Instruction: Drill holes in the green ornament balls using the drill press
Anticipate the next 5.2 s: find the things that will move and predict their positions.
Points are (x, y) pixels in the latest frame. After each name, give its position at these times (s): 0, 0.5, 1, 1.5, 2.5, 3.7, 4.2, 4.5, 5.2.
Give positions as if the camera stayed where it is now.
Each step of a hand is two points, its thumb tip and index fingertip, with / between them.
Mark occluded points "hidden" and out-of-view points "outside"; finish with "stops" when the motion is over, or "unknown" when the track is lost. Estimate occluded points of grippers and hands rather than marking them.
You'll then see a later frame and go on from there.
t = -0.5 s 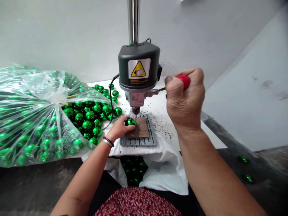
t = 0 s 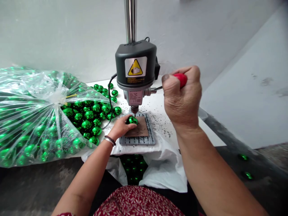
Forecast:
shiny green ornament ball: (132, 122) (132, 121) (130, 121) (133, 122) (135, 124) (135, 123) (129, 135) (128, 170) hidden
shiny green ornament ball: (94, 142) (94, 142) (94, 142) (94, 142) (94, 142) (94, 142) (94, 142) (94, 142) (102, 129)
drill press lever with red knob: (179, 80) (178, 80) (176, 75) (172, 56) (178, 83) (168, 112) (176, 80) (176, 79) (177, 82)
left hand: (135, 126)/(133, 115) (135, 126)/(134, 118) (134, 124)/(132, 117) (134, 128)/(133, 116) (138, 128)/(135, 118) (139, 129)/(136, 119) (134, 142)/(131, 132) (120, 146)/(119, 134) (106, 134)/(106, 126)
right hand: (165, 74)/(170, 79) (166, 75)/(168, 78) (161, 70)/(169, 75) (162, 48)/(170, 61) (164, 83)/(171, 84) (161, 106)/(164, 107) (165, 79)/(169, 80) (165, 80)/(169, 78) (163, 80)/(169, 79)

